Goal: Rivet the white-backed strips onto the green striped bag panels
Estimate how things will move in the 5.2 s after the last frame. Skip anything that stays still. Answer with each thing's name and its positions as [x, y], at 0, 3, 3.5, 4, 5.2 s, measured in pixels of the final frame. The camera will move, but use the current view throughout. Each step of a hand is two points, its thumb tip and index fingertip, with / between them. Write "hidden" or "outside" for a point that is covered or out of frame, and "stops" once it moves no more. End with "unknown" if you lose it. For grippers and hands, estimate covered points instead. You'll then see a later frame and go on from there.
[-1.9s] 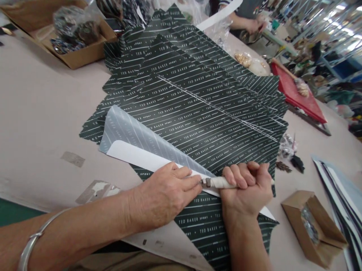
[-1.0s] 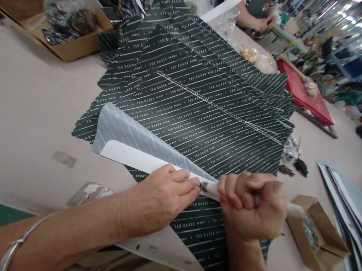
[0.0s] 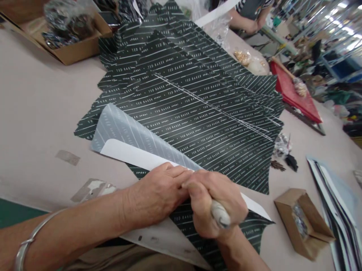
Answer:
white-handled riveting tool: [218, 212] hidden hidden [278, 167] [332, 224]
green striped panel with white strip: [184, 192] outside outside stops
green striped panel with white strip: [192, 129] [192, 129] hidden hidden [173, 216]
right hand: [195, 183]/[187, 196] [355, 227]/[360, 227] [303, 222]/[306, 228] [280, 173]/[275, 171] [293, 193]/[288, 196]

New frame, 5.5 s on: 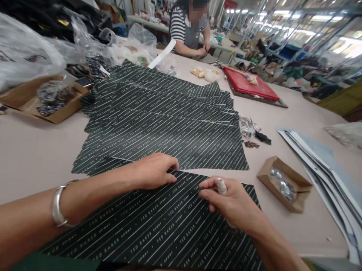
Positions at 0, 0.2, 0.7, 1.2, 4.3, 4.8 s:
white-handled riveting tool: [225, 199] [217, 194] [219, 195] [216, 197] [290, 179] [258, 180]
green striped panel with white strip: [164, 222] [169, 225] [170, 229] [169, 232] hidden [168, 197]
left hand: [174, 178]/[176, 173] [182, 187]/[181, 186] [191, 198]/[189, 198] [188, 200]/[188, 202] unknown
right hand: [200, 191]/[200, 190] [195, 190]/[195, 189] [196, 195]/[195, 196] [196, 198]/[193, 201] [280, 177]/[284, 187] [231, 170]/[233, 180]

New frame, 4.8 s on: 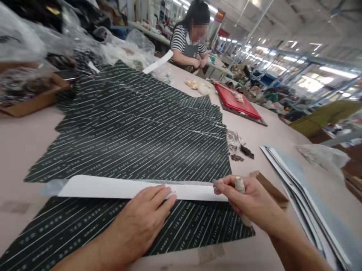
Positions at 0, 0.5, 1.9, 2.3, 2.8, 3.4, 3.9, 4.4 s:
white-handled riveting tool: [242, 197] [186, 207] [272, 195] [199, 194] [185, 183] [210, 174] [197, 183] [193, 182]
green striped panel with white strip: [147, 215] [133, 221] [139, 216] [142, 218] [139, 217] [141, 218] stops
small metal washer: [215, 183] [171, 193] [171, 190] [172, 190] hidden hidden hidden hidden
right hand: [217, 185]/[218, 196] [180, 197]/[178, 197] [269, 196]/[267, 194] [188, 191]/[185, 195] [177, 185]/[184, 195] [211, 148]/[210, 159] [215, 157]/[211, 167] [211, 156]/[205, 164]

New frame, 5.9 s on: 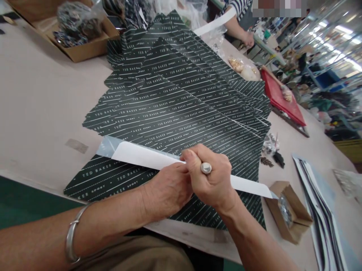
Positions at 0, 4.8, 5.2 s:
green striped panel with white strip: [170, 188] [334, 230] [334, 230]
right hand: [189, 152]/[184, 166] [263, 155]/[265, 153] [291, 158]/[291, 162]

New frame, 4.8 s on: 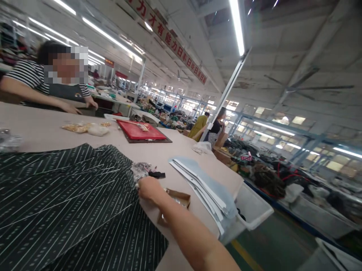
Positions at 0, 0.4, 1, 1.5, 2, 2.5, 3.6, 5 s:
right hand: [134, 194]/[138, 188] [131, 194]/[139, 191] outside outside outside outside unknown

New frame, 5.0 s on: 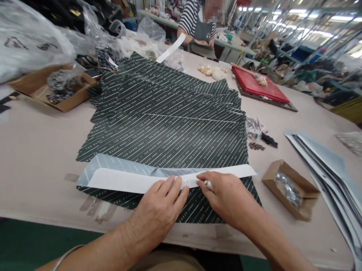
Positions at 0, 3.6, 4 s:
white-handled riveting tool: [209, 185] [321, 202] [310, 196]
right hand: [202, 184]/[197, 183] [300, 184]/[296, 186] [279, 177]/[279, 178]

